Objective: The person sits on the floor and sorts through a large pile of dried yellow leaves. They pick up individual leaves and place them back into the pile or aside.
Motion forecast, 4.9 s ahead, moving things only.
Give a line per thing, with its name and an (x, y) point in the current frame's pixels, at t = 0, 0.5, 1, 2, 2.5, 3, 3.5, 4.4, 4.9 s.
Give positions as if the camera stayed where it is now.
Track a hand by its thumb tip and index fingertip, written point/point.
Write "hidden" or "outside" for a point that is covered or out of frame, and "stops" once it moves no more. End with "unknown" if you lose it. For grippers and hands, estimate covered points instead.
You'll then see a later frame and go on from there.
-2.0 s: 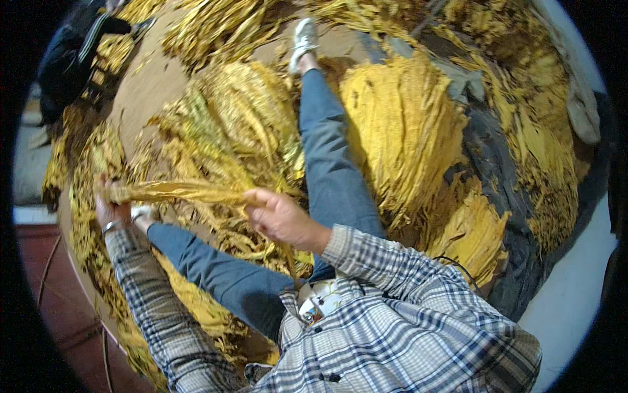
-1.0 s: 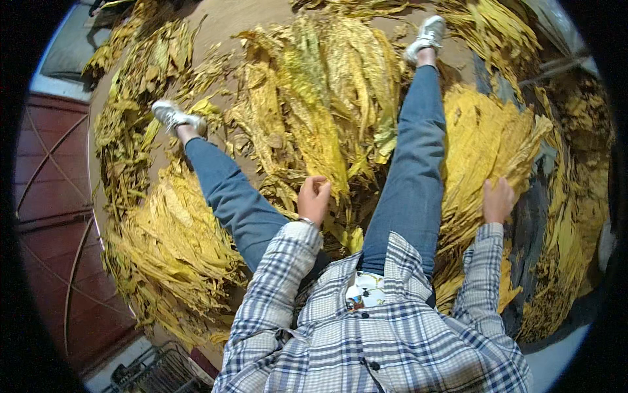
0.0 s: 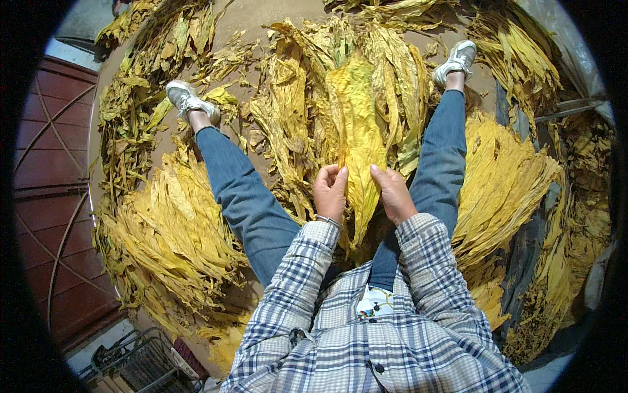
broad yellow-green tobacco leaf: (358, 133) (360, 149) (359, 139) (196, 185) (191, 371) outside hidden hidden hidden
left hand: (344, 169)/(340, 167) (334, 175)/(336, 169) (323, 179)/(327, 181) (199, 209)/(209, 201) (214, 378)/(212, 371) outside (337, 377)/(334, 376) (344, 246)/(351, 251) (321, 262)/(328, 253)
right hand: (373, 166)/(365, 172) (391, 164)/(379, 162) (404, 161)/(387, 155) (333, 243)/(325, 240) (350, 236)/(354, 227) (360, 223)/(361, 215) (354, 236)/(356, 231) (368, 193)/(374, 202) (390, 162)/(379, 164)

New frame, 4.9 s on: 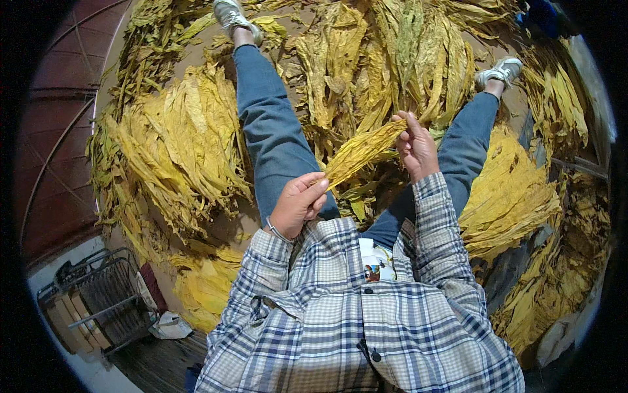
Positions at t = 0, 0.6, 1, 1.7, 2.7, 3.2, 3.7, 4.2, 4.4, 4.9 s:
small yellow tobacco leaf: (361, 151) (360, 163) (147, 229) hidden hidden hidden hidden hidden hidden hidden
greenish mottled tobacco leaf: (407, 49) (407, 49) (407, 49) (407, 49) (415, 65) outside hidden hidden hidden hidden
long folded yellow-brown tobacco leaf: hidden hidden hidden hidden (399, 2) (391, 27) (426, 55) (404, 106) (398, 99) hidden
left hand: (324, 180)/(331, 177) (304, 211)/(309, 204) (181, 269)/(184, 261) (217, 251)/(220, 231) (361, 120)/(359, 101) (171, 6)/(175, 12) (296, 112)/(301, 108) (358, 152)/(360, 146) (331, 166)/(333, 161) (314, 206)/(315, 201)
right hand: (410, 113)/(399, 113) (417, 97)/(401, 89) (404, 105)/(390, 100) (384, 127)/(382, 128) (407, 108)/(393, 103) (400, 91)/(406, 88) (421, 95)/(415, 98) (415, 111)/(402, 106) (406, 110)/(399, 109) (408, 126)/(405, 128)

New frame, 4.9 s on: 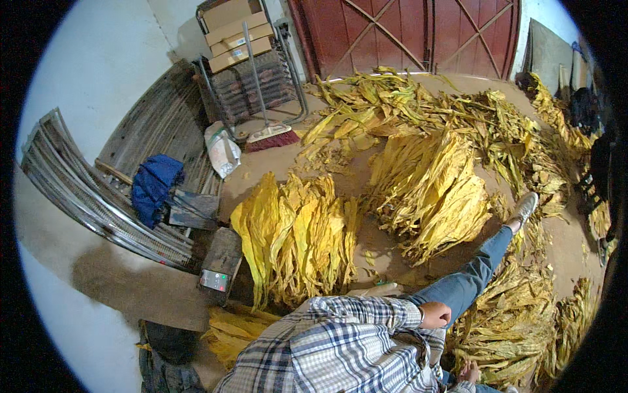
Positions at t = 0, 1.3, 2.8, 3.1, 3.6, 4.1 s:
left hand: (443, 322)/(444, 321) (466, 260)/(472, 259) (531, 260)/(530, 254) (517, 270)/(513, 265) (520, 289)/(503, 273) (519, 248)/(520, 244)

